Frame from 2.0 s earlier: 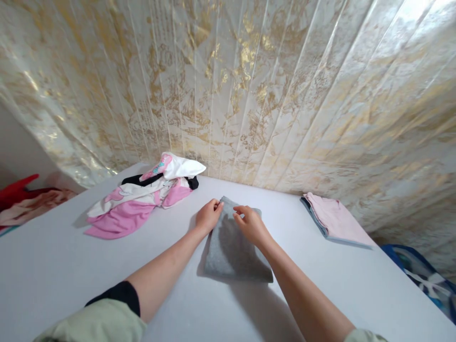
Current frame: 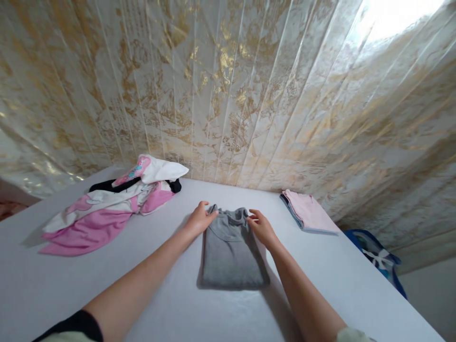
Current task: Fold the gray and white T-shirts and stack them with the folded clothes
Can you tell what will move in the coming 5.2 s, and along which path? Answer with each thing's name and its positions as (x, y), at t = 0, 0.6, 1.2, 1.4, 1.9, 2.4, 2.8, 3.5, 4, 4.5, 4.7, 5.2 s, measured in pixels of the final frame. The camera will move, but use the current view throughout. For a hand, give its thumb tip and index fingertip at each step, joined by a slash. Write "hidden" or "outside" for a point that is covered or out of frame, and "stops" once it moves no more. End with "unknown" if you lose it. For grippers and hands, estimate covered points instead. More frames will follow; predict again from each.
left hand: (218, 210)/(213, 203) (215, 215)/(214, 213) (212, 213)/(209, 219) (212, 213)/(210, 213) (213, 212)/(213, 205) (210, 212)/(214, 208) (227, 211)/(228, 207) (244, 211)/(246, 211) (233, 202)/(236, 199) (209, 211)/(209, 205) (210, 212)/(209, 205) (209, 211)/(213, 204)
right hand: (248, 217)/(248, 211) (253, 219)/(250, 208) (240, 210)/(237, 208) (224, 215)/(220, 212) (257, 214)/(248, 208) (248, 212)/(247, 210) (254, 214)/(253, 214) (251, 212)/(253, 212) (247, 215)/(246, 215) (243, 212)/(237, 210) (239, 217)/(234, 215) (243, 213)/(239, 211)

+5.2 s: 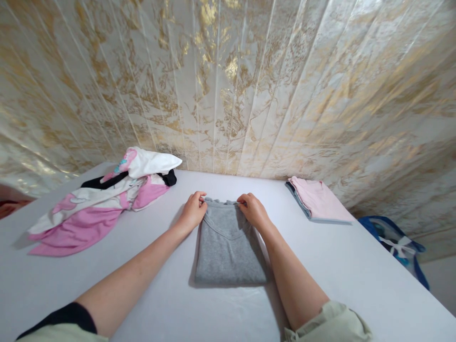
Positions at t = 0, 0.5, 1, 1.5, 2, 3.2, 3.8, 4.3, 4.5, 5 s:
gray T-shirt: (227, 244) (228, 245) (228, 246) (229, 246) (228, 245) (227, 242) (226, 264) (225, 259) stops
left hand: (204, 204)/(208, 197) (212, 208)/(214, 207) (209, 207)/(210, 201) (209, 205)/(211, 204) (215, 208)/(217, 203) (219, 205)/(219, 204) (225, 213)/(227, 213) (225, 209)/(226, 207) (221, 207)/(220, 202) (209, 205)/(205, 205)
right hand: (241, 206)/(238, 204) (240, 206)/(236, 207) (240, 206)/(236, 205) (239, 206)/(237, 205) (239, 208)/(237, 206) (240, 207)/(238, 206) (235, 214)/(233, 214) (238, 209)/(235, 208) (243, 208)/(240, 206) (237, 213)/(236, 211)

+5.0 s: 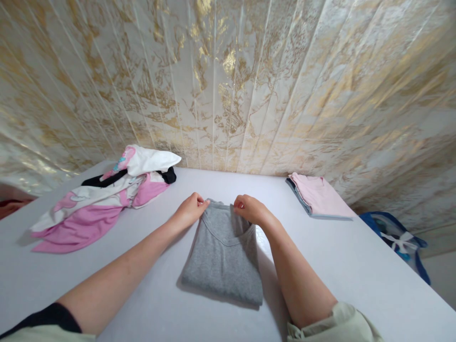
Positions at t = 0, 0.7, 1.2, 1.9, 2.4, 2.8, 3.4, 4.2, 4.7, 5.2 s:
left hand: (209, 202)/(204, 202) (216, 207)/(213, 202) (210, 204)/(210, 200) (211, 206)/(213, 202) (210, 203)/(211, 201) (207, 203)/(207, 200) (233, 327)/(242, 279) (229, 312)/(229, 264) (224, 317)/(225, 270) (247, 336)/(250, 279)
right hand: (237, 210)/(236, 207) (244, 214)/(242, 213) (241, 208)/(241, 209) (231, 209)/(229, 210) (229, 204)/(225, 202) (224, 205)/(222, 206) (230, 211)/(226, 207) (229, 240)/(222, 234) (220, 258)/(215, 234) (253, 235)/(248, 226)

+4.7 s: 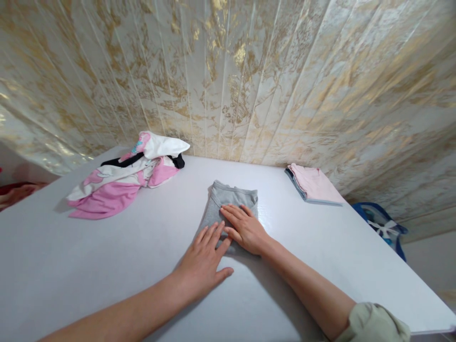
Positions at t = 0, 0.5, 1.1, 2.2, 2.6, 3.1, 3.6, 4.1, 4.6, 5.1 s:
left hand: (230, 269)/(230, 237) (249, 281)/(252, 243) (244, 281)/(252, 245) (248, 285)/(251, 246) (219, 267)/(219, 233) (205, 223)/(202, 224) (211, 221)/(211, 212) (235, 249)/(232, 218) (210, 206)/(209, 200) (211, 208)/(210, 203)
right hand: (227, 226)/(222, 208) (254, 211)/(250, 205) (257, 212)/(253, 203) (228, 218)/(222, 203) (228, 217)/(222, 202) (211, 226)/(206, 207) (227, 213)/(222, 198) (232, 227)/(229, 210) (266, 215)/(262, 209) (256, 218)/(257, 218)

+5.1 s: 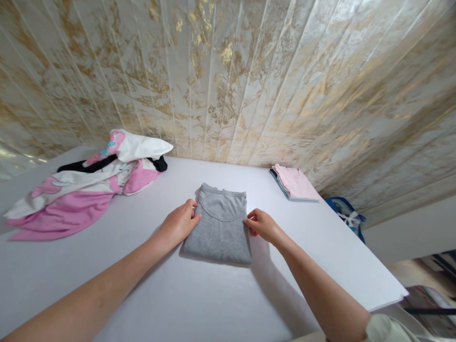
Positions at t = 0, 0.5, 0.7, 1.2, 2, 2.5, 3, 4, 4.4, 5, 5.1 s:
gray T-shirt: (219, 225) (218, 225) (217, 226) (218, 229) (218, 231) (222, 232) (288, 194) (299, 172) (296, 173) (296, 168) (300, 164)
left hand: (199, 215)/(197, 209) (199, 215)/(195, 212) (200, 213)/(193, 215) (201, 215)/(193, 218) (212, 220)/(213, 200) (215, 225)/(219, 199) (206, 212)/(208, 202) (212, 213)/(210, 210) stops
right hand: (245, 221)/(246, 220) (241, 220)/(246, 221) (241, 218)/(246, 220) (239, 222)/(245, 226) (234, 219)/(226, 216) (214, 218)/(223, 220) (283, 185)/(287, 190) (303, 169)/(304, 170) (299, 170)/(301, 171) (300, 166)/(301, 167) (303, 161)/(304, 162)

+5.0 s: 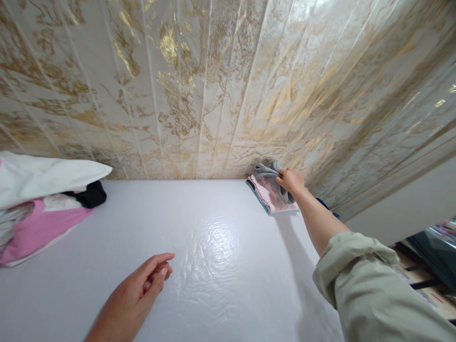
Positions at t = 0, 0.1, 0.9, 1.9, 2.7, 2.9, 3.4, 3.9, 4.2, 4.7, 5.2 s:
gray T-shirt: (274, 181) (277, 176) (270, 185) (277, 190) (276, 189) (276, 190) (275, 195) stops
left hand: (167, 269)/(171, 261) (168, 269)/(172, 261) (168, 271)/(173, 261) (168, 271)/(171, 262) (168, 271)/(173, 265) (168, 270)/(173, 265) (167, 272)/(173, 267) (168, 271)/(174, 267) (166, 273)/(177, 268) (159, 282)/(175, 272) (154, 280)/(170, 270)
right hand: (278, 177)/(279, 177) (280, 171)/(281, 172) (269, 183)/(271, 183) (295, 198)/(296, 196) (264, 188)/(265, 190) (267, 184)/(266, 186) (268, 189)/(271, 186) (280, 192)/(286, 193) (273, 195)/(276, 193) (204, 239)/(198, 223) (185, 264)/(179, 248)

